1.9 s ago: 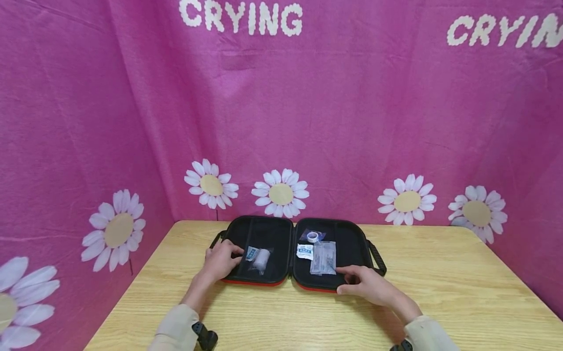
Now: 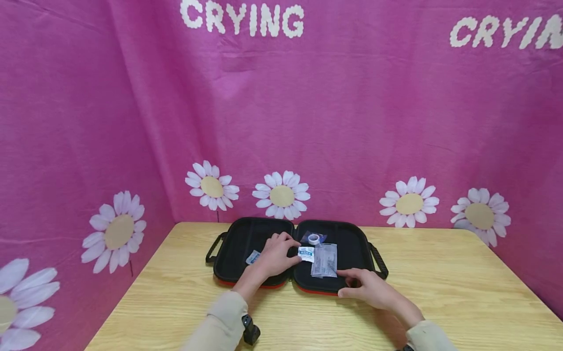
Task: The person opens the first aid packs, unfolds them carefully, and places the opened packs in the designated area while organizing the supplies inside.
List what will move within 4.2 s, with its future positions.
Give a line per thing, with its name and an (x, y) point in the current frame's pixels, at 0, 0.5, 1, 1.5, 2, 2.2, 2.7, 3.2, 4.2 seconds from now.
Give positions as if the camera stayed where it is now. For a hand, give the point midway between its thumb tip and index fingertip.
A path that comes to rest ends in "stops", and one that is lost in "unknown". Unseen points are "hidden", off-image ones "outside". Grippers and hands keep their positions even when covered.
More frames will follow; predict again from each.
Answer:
small white and blue wipe packet: (306, 254) (306, 254) (306, 254) (306, 254) (301, 244) (290, 241) (254, 239) (238, 242) (247, 248)
left hand: (303, 248) (306, 248) (307, 250) (308, 252) (302, 241) (293, 239) (258, 238) (243, 241) (250, 245)

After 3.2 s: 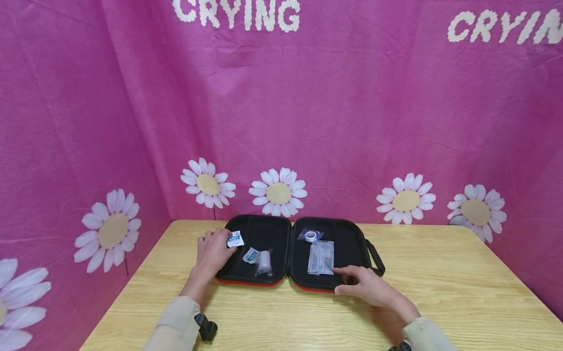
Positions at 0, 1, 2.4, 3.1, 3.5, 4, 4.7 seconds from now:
small white and blue wipe packet: (235, 240) (244, 246) (242, 248) (253, 250) stops
left hand: (240, 239) (246, 243) (243, 251) (246, 249) (247, 241) (275, 238) (308, 235)

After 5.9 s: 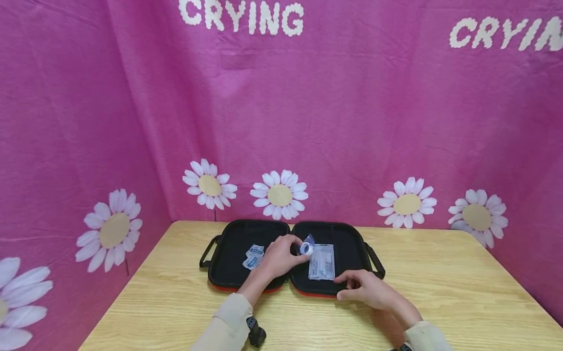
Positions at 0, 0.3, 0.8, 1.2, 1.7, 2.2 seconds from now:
white tape roll in clear wrapper: (306, 249) (294, 244) (232, 261) (228, 271) (237, 273) (247, 279)
left hand: (308, 247) (295, 245) (237, 260) (235, 269) (239, 267) (243, 263)

